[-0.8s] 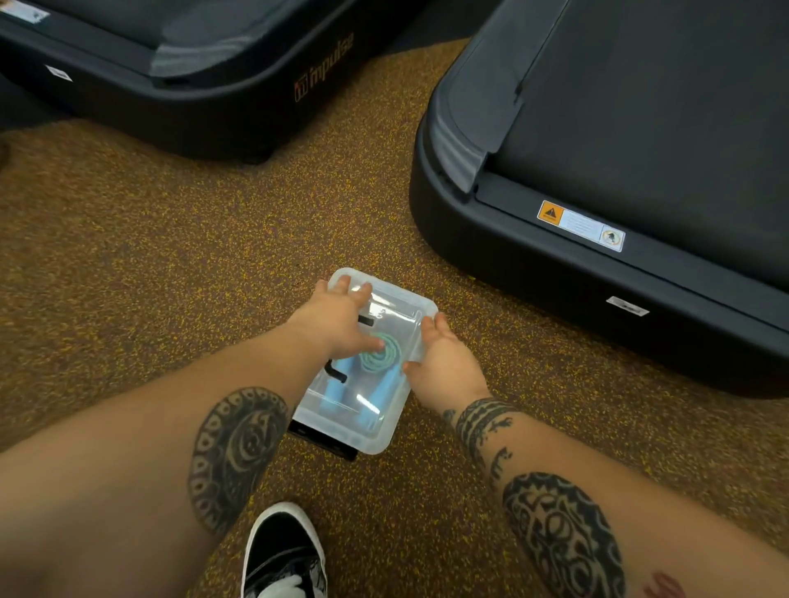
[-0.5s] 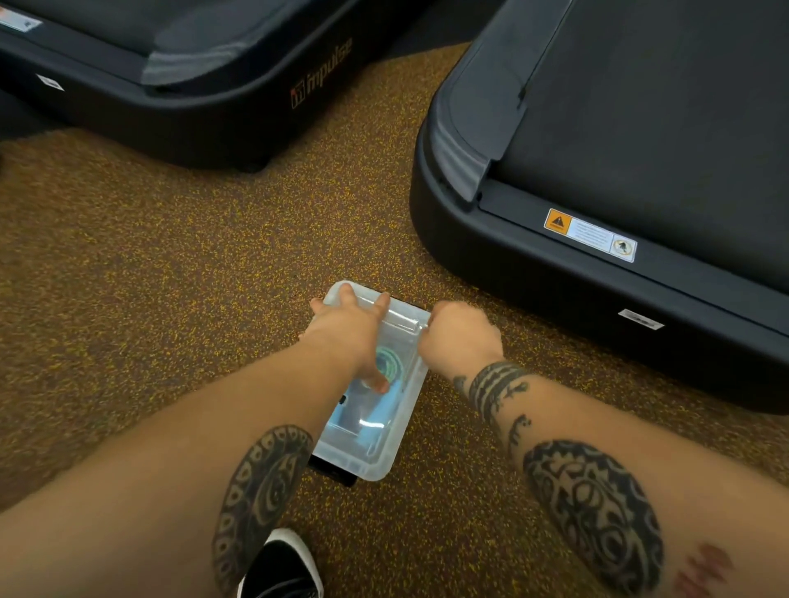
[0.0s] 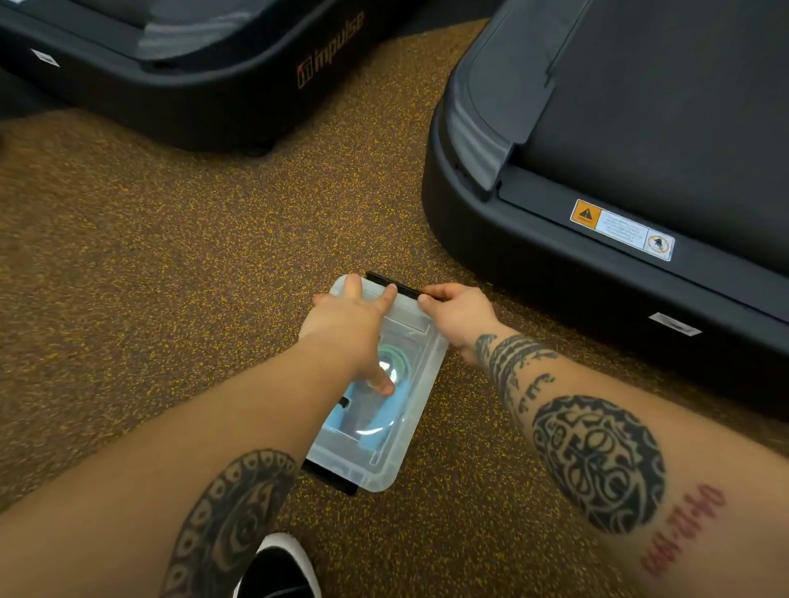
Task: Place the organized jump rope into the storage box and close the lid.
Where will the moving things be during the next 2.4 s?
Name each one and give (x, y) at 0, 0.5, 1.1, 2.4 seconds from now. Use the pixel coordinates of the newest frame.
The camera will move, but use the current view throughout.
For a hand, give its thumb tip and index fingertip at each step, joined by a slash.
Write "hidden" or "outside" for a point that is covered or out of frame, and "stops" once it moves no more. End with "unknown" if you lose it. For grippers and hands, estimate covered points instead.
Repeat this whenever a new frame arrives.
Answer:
left hand: (390, 397)/(389, 285) (388, 392)/(385, 272) (353, 380)/(324, 321) (308, 489)/(331, 382)
right hand: (418, 296)/(421, 290) (409, 317)/(422, 289) (360, 431)/(373, 362) (342, 494)/(357, 433)

